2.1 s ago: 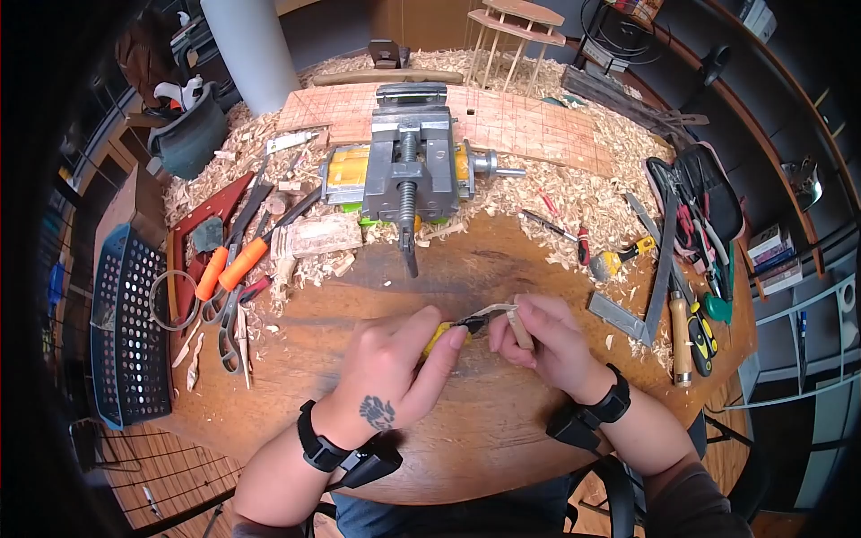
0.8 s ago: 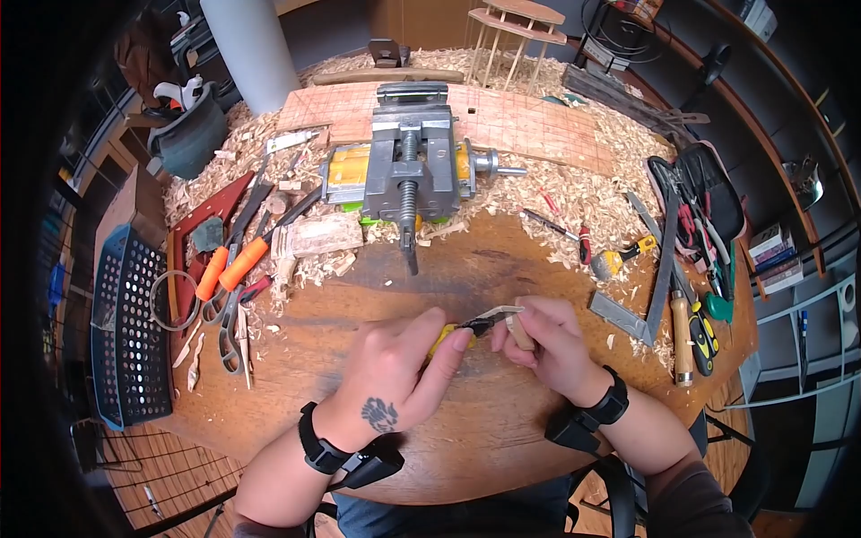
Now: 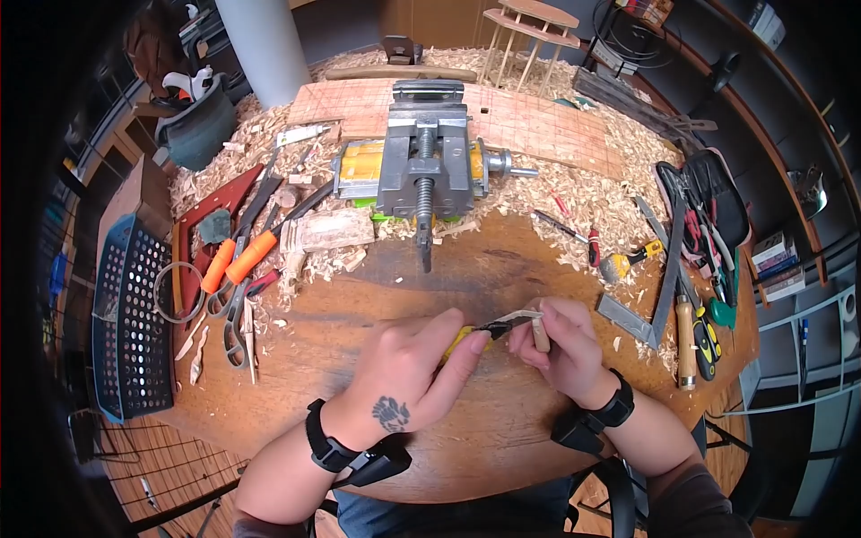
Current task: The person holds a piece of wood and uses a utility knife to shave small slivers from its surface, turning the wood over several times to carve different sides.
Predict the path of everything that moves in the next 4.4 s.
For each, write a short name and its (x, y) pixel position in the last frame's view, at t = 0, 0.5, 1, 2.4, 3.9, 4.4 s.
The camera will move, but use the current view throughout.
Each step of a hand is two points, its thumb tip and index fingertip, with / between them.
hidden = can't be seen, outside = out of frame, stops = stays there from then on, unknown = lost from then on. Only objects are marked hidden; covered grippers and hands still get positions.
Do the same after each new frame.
yellow utility knife: (464, 334) (463, 333) (456, 325) (445, 293) (471, 328) (471, 327)
small tapered wood piece: (541, 332) (529, 335) (514, 328) (519, 297) (515, 302) (509, 298)
left hand: (480, 338)/(457, 348) (474, 335)/(456, 344) (468, 329)/(447, 337) (452, 303)/(447, 287) (481, 345)/(469, 303) (480, 344)/(468, 302)
right hand: (546, 300)/(508, 346) (530, 304)/(502, 349) (513, 304)/(492, 342) (538, 283)/(482, 292) (515, 317)/(489, 307) (515, 315)/(482, 301)

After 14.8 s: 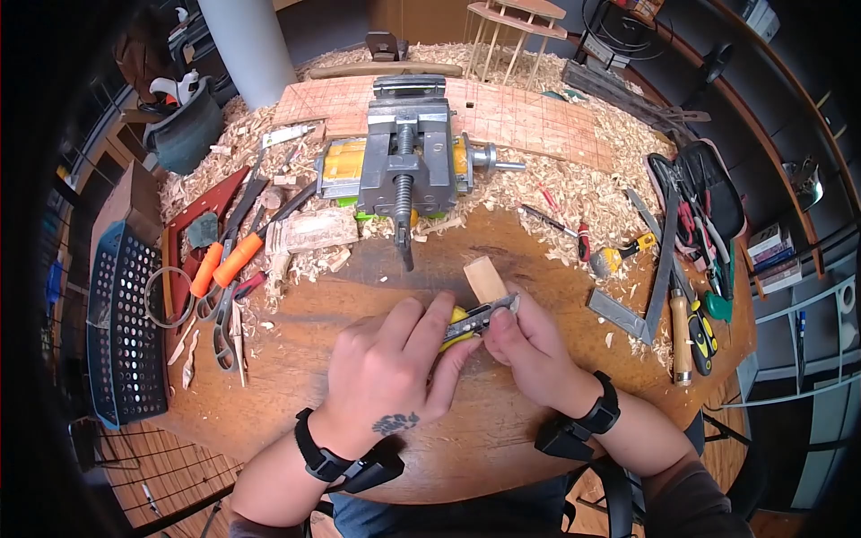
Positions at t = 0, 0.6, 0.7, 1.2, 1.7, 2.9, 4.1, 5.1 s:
yellow utility knife: (456, 327) (456, 327) (455, 326) (455, 320) (453, 319) (446, 312) (441, 327) (425, 299)
small tapered wood piece: (492, 292) (490, 291) (487, 291) (487, 293) (481, 290) (477, 285) (538, 247) (556, 246)
left hand: (461, 345)/(448, 299) (464, 344)/(447, 299) (462, 343)/(447, 300) (463, 337)/(443, 292) (462, 336)/(441, 294) (456, 327)/(431, 282) (439, 334)/(440, 318) (427, 308)/(422, 291)
right hand: (490, 311)/(472, 315) (489, 309)/(476, 320) (488, 311)/(476, 320) (489, 305)/(482, 317) (486, 308)/(476, 310) (496, 301)/(476, 298) (551, 253)/(515, 238) (573, 248)/(525, 237)

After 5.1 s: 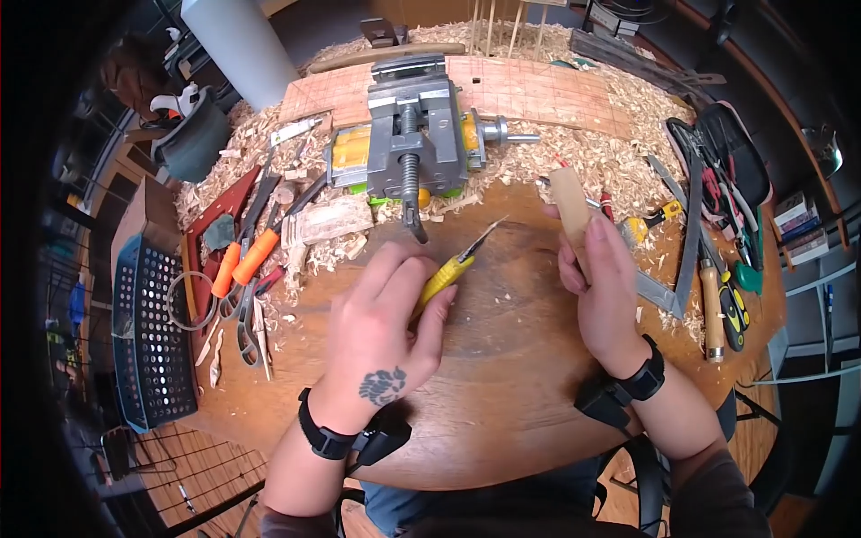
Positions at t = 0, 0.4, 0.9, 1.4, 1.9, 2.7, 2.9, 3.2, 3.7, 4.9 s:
yellow utility knife: (440, 280) (438, 278) (421, 254) (438, 286) (444, 298) (439, 297) (438, 298) (437, 305) (445, 299) (443, 309)
small tapered wood piece: (574, 217) (559, 220) (527, 251) (526, 262) (514, 270) stops
left hand: (443, 289)/(436, 272) (439, 289)/(432, 276) (415, 274)/(417, 241) (459, 291)/(442, 266) (471, 297)/(453, 280) (477, 301)/(471, 280) (478, 303)/(471, 281) (477, 314)/(472, 295) (484, 300)/(480, 281) (482, 313)/(481, 293)
right hand: (592, 217)/(542, 209) (579, 223)/(542, 212) (518, 264)/(526, 227) (528, 258)/(534, 213) (512, 268)/(499, 209) (509, 264)/(494, 209) (507, 267)/(493, 209) (507, 265)/(494, 210) (506, 266)/(494, 211) (505, 271)/(492, 219)

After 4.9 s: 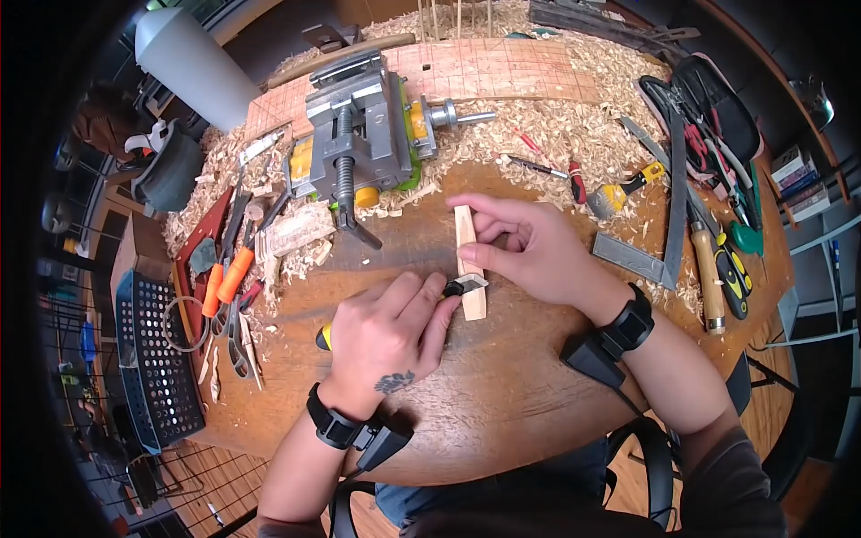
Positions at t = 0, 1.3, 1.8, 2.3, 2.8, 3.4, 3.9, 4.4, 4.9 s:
yellow utility knife: (404, 305) (402, 300) (402, 315) (399, 310) (395, 294) (393, 291) (397, 299) (400, 296) (396, 315)
left hand: (446, 304)/(440, 284) (447, 297)/(438, 281) (452, 317)/(446, 299) (451, 309)/(443, 292) (446, 292)/(436, 277) (440, 287)/(430, 271) (442, 298)/(438, 277) (446, 292)/(437, 275) (442, 316)/(440, 295)
right hand: (465, 258)/(446, 206) (467, 244)/(450, 191) (468, 246)/(452, 187) (466, 247)/(451, 187) (467, 247)/(449, 189) stops

